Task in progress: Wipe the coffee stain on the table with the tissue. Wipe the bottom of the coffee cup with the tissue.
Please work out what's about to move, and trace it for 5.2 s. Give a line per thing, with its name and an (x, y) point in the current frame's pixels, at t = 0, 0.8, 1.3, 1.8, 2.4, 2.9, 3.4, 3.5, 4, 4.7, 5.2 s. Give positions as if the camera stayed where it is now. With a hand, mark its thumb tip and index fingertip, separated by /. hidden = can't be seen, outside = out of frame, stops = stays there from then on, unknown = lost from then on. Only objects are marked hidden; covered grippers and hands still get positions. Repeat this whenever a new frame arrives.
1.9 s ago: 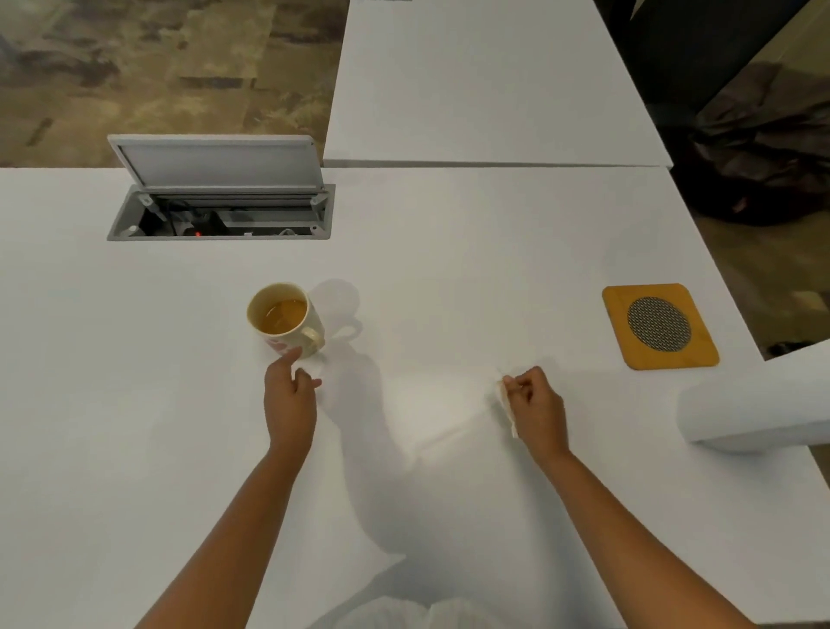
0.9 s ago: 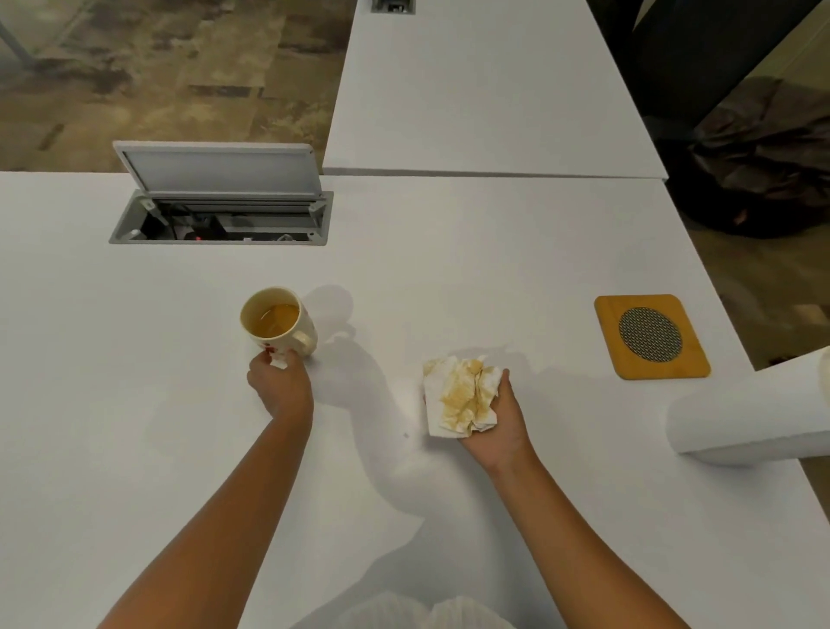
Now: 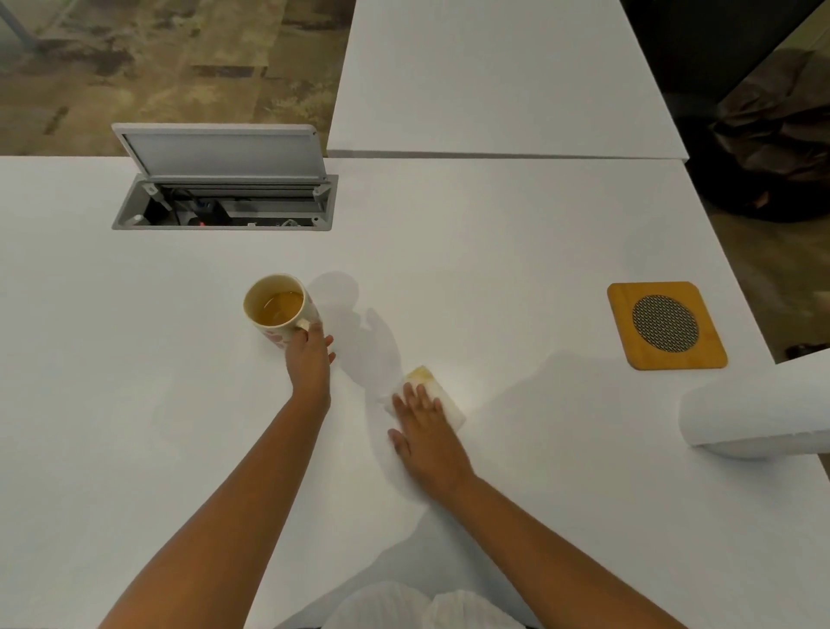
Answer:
white coffee mug with red pattern: (281, 310) (277, 321) (347, 345) (476, 381) (483, 362) (468, 340) (458, 330) (464, 336) (480, 337) (489, 345) (492, 341)
stained white tissue: (427, 397) (501, 367) (487, 385) (475, 393) (456, 406) (456, 396) (477, 408) (486, 410) (517, 382) (492, 388) (468, 422)
left hand: (314, 318)/(317, 318) (282, 338)/(299, 333) (333, 368)/(357, 396) (448, 398)/(459, 455) (453, 377)/(453, 431) (435, 360)/(446, 410) (420, 341)/(419, 398) (424, 344)/(421, 405) (437, 344)/(429, 406) (444, 351)/(433, 416) (447, 348)/(455, 414)
right hand: (392, 427)/(396, 390) (514, 362)/(509, 341) (496, 379)/(498, 358) (471, 362)/(456, 354) (473, 354)/(450, 338) (443, 360)/(421, 349) (484, 375)/(457, 369) (491, 376)/(466, 372) (523, 356)/(487, 343) (492, 327)/(476, 311) (468, 381)/(433, 353)

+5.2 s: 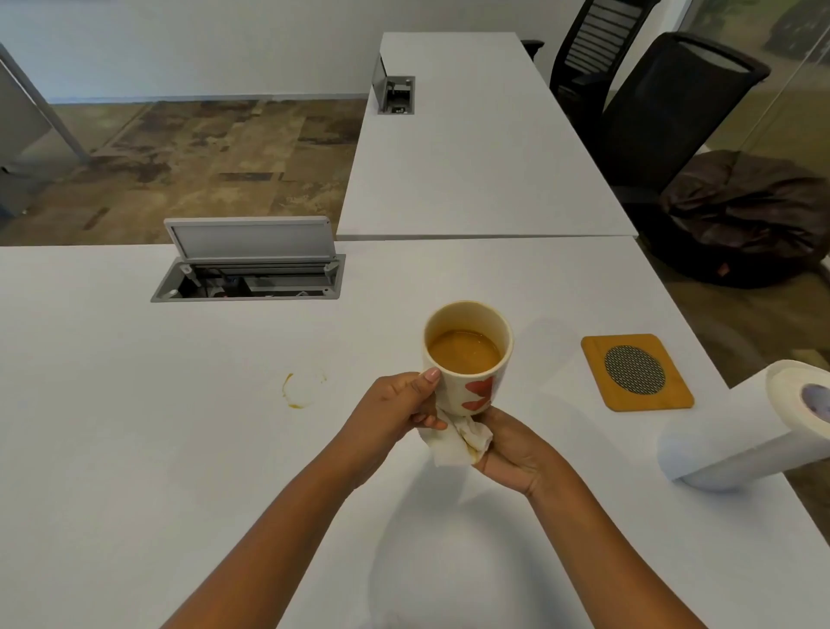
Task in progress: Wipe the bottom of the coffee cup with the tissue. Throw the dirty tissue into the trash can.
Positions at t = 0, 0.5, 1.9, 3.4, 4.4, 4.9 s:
white coffee mug with red pattern: (467, 357) (431, 339) (423, 356) (458, 375) (291, 408) (229, 385)
stained white tissue: (458, 438) (527, 399) (449, 430) (450, 444) (423, 415) (357, 423)
left hand: (435, 367)/(442, 414) (401, 357)/(399, 397) (394, 373)/(397, 417) (425, 387)/(427, 439) (267, 435)/(270, 476) (205, 412)/(214, 443)
right hand: (455, 400)/(427, 385) (527, 379)/(514, 377) (448, 421)/(438, 408) (446, 413)/(432, 388) (420, 411)/(417, 399) (372, 420)/(363, 421)

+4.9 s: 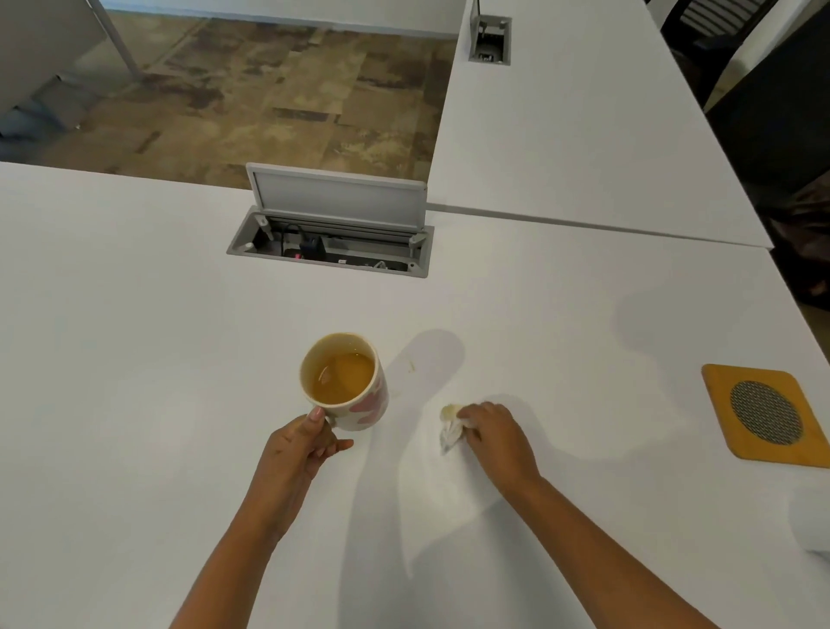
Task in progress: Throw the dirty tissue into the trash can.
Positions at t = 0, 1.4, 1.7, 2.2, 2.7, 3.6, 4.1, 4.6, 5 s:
white coffee mug with red pattern: (345, 381) (331, 305) (346, 315) (346, 326) (360, 352) (374, 367) stops
stained white tissue: (451, 427) (434, 363) (401, 347) (445, 322) (576, 401) (486, 430) (661, 505) (540, 437) (412, 445)
left hand: (318, 408)/(330, 448) (311, 326)/(320, 355) (326, 336)/(331, 367) (323, 348)/(330, 382) (337, 375)/(343, 409) (357, 386)/(363, 418) (349, 388)/(362, 393) (331, 425)/(340, 438) (388, 449)/(395, 439)
right hand: (469, 427)/(458, 424) (444, 381)/(439, 377) (400, 369)/(398, 369) (451, 341)/(448, 341) (576, 417)/(582, 417) (495, 452)/(497, 432) (651, 519)/(665, 528) (533, 450)/(549, 450) (416, 466)/(419, 470)

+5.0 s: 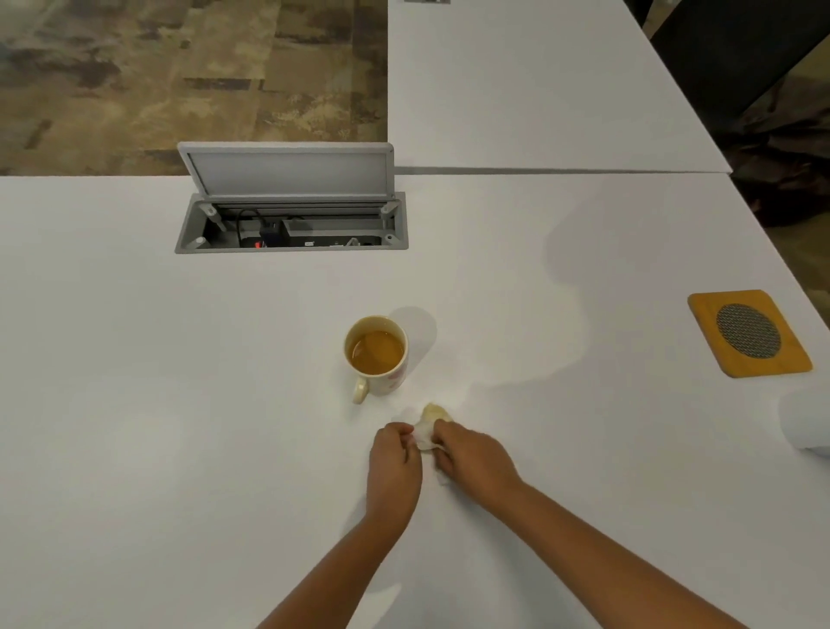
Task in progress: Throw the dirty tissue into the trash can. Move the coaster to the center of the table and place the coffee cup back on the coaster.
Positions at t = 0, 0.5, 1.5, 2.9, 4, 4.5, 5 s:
stained white tissue: (431, 427) (675, 414) (602, 431) outside hidden hidden hidden
left hand: (408, 436)/(411, 424) (453, 436)/(477, 438) (560, 402)/(569, 409) outside outside (804, 373)/(793, 382) (738, 295)/(711, 280)
right hand: (439, 447)/(443, 451) (672, 434)/(676, 419) (604, 423)/(596, 410) outside outside (812, 425)/outside (748, 374)/(759, 355)

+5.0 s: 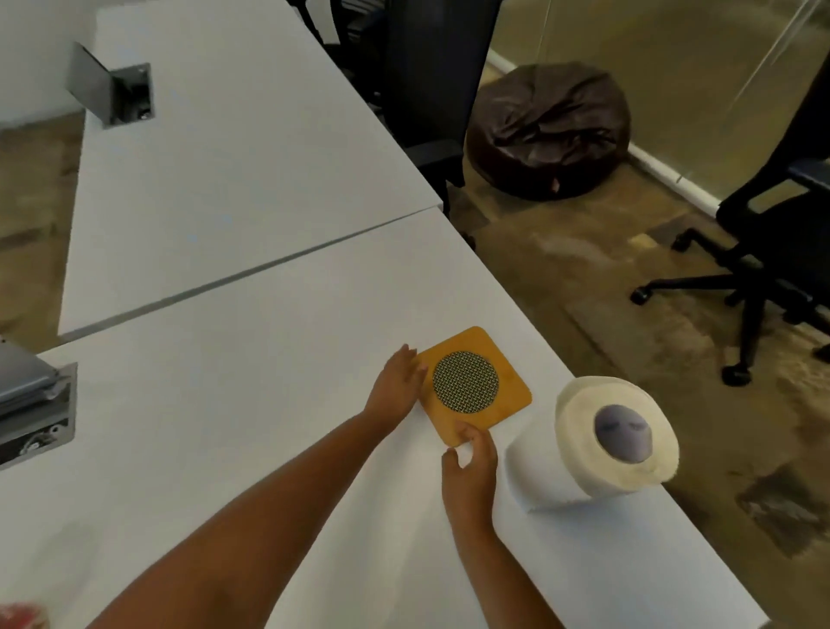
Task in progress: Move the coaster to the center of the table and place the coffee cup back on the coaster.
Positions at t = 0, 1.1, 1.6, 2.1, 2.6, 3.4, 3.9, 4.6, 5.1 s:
white coffee mug with red pattern: (19, 617) (19, 617) (19, 617) (19, 617) (19, 617) (19, 617) (19, 617) (24, 619) (107, 591)
square wooden coaster with mesh center: (467, 384) (342, 472) (224, 593) (196, 604) (199, 601) (192, 609) stops
left hand: (423, 361)/(410, 345) (269, 509)/(278, 478) outside outside outside outside outside outside outside
right hand: (449, 452)/(455, 424) (394, 517)/(371, 519) (300, 610)/(263, 619) (272, 614)/(246, 628) (278, 608)/(240, 621) outside outside/(56, 620) outside outside/(26, 624)

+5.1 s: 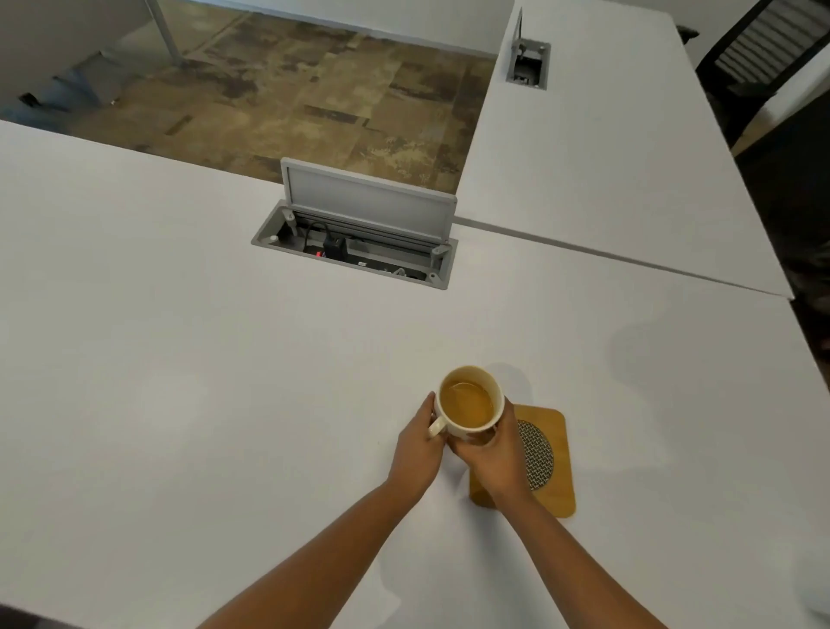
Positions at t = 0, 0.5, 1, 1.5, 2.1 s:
white coffee mug with red pattern: (468, 403) (551, 448) (544, 451) stops
left hand: (451, 420)/(458, 396) (527, 452)/(543, 434) (520, 455)/(525, 432) (513, 460)/(513, 432) (507, 478)/(516, 441)
right hand: (439, 435)/(475, 391) (519, 479)/(560, 433) (516, 480)/(558, 439) (512, 478)/(554, 436) (536, 488)/(559, 435)

